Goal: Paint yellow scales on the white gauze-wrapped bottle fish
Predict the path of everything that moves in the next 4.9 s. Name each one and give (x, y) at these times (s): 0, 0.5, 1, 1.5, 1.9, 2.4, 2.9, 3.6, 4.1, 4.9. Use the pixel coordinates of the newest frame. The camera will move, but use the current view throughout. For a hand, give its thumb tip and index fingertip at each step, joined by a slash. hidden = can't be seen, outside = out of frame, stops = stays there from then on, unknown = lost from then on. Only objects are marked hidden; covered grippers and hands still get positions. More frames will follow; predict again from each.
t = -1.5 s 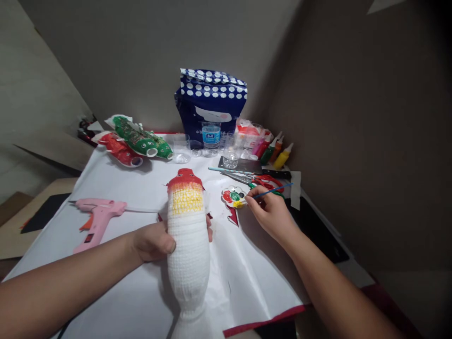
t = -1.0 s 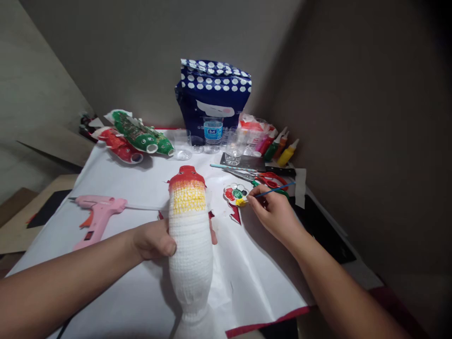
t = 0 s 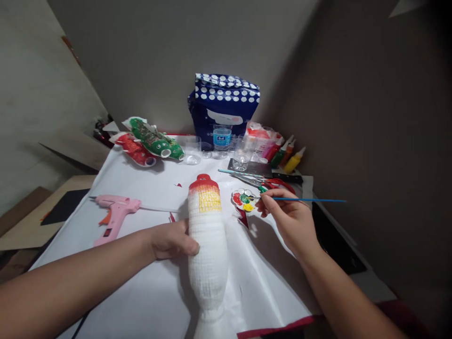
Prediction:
white gauze-wrapped bottle fish: (208, 250) (206, 250) (205, 247) (207, 248) (208, 248) (209, 246) (209, 244) (209, 240) stops
blue paintbrush with yellow tip: (295, 200) (284, 231) (280, 246) (288, 250) (288, 248) (288, 247) (289, 248) (283, 245) (280, 244) (279, 241)
left hand: (194, 256)/(222, 241) (201, 253)/(229, 239) (205, 252)/(230, 238) (207, 249)/(230, 232) (209, 248)/(231, 230) (213, 243)/(232, 228) stops
right hand: (263, 195)/(261, 199) (238, 220)/(239, 227) (235, 229)/(233, 230) (235, 227)/(231, 227) (235, 225)/(231, 227) (235, 224)/(231, 225) (235, 224)/(232, 225) (234, 223)/(230, 224) (233, 223)/(229, 226) (238, 220)/(232, 224)

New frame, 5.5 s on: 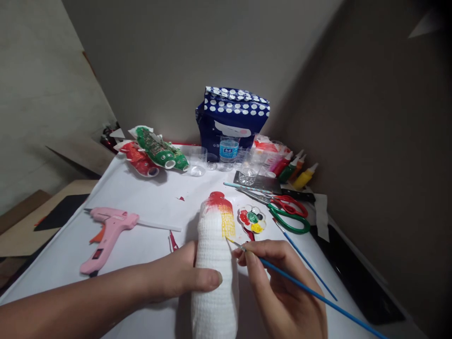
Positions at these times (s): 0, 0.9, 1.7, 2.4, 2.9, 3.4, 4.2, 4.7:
white gauze-wrapped bottle fish: (215, 273) (215, 278) stops
blue paintbrush with yellow tip: (309, 291) (325, 298) (317, 292) (376, 274) (292, 224) (290, 227) (318, 284) (319, 285)
left hand: (224, 284)/(246, 254) (225, 283)/(243, 253) (224, 282)/(239, 258) (221, 284)/(233, 264) (221, 282)/(240, 258) (221, 283)/(238, 256) stops
right hand: (249, 254)/(242, 257) (247, 257)/(243, 260) (248, 255)/(244, 259) (282, 232)/(281, 237) (267, 226)/(267, 231) (267, 225)/(268, 231) (251, 251)/(250, 257) (249, 252)/(248, 256)

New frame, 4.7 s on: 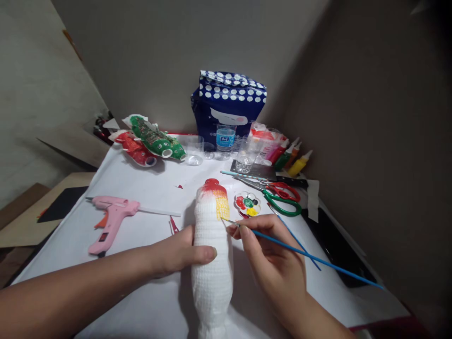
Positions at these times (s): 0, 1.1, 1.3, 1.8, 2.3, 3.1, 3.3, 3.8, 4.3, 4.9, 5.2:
blue paintbrush with yellow tip: (300, 252) (304, 255) (304, 255) (302, 255) (318, 254) (281, 210) (285, 210) (305, 263) (300, 258) stops
right hand: (242, 229)/(241, 232) (244, 232)/(240, 234) (243, 232)/(240, 234) (243, 231)/(239, 233) (258, 222)/(256, 223) (260, 212)/(260, 216) (262, 209)/(262, 214) (250, 232)/(247, 233) stops

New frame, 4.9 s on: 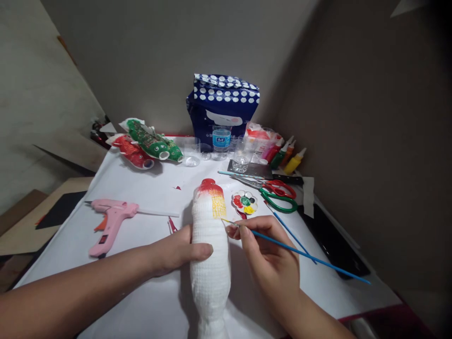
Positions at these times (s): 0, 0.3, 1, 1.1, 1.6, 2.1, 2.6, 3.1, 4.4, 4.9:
blue paintbrush with yellow tip: (294, 250) (293, 248) (294, 249) (294, 250) (294, 251) (296, 253) (293, 252) (298, 206) (322, 238) (289, 242)
right hand: (242, 228)/(238, 231) (243, 226)/(240, 230) (242, 228)/(239, 232) (242, 228)/(238, 232) (242, 229)/(238, 233) (244, 229)/(239, 230) (241, 230)/(237, 232) (268, 200)/(270, 206) (263, 219)/(263, 220) (245, 224)/(245, 226)

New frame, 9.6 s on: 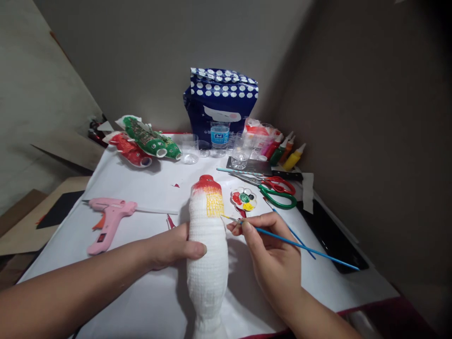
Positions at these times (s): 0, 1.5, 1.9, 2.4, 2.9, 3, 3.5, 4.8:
blue paintbrush with yellow tip: (288, 241) (288, 242) (288, 243) (288, 244) (287, 245) (286, 244) (330, 215) (319, 232)
left hand: (206, 252)/(231, 230) (205, 255)/(228, 232) (205, 255)/(229, 235) (205, 255)/(227, 240) stops
right hand: (244, 222)/(246, 229) (243, 223)/(243, 227) (241, 224)/(241, 228) (242, 226)/(241, 229) (242, 225)/(242, 226) (241, 225)/(240, 227) (271, 202)/(273, 205) (262, 212)/(262, 218)

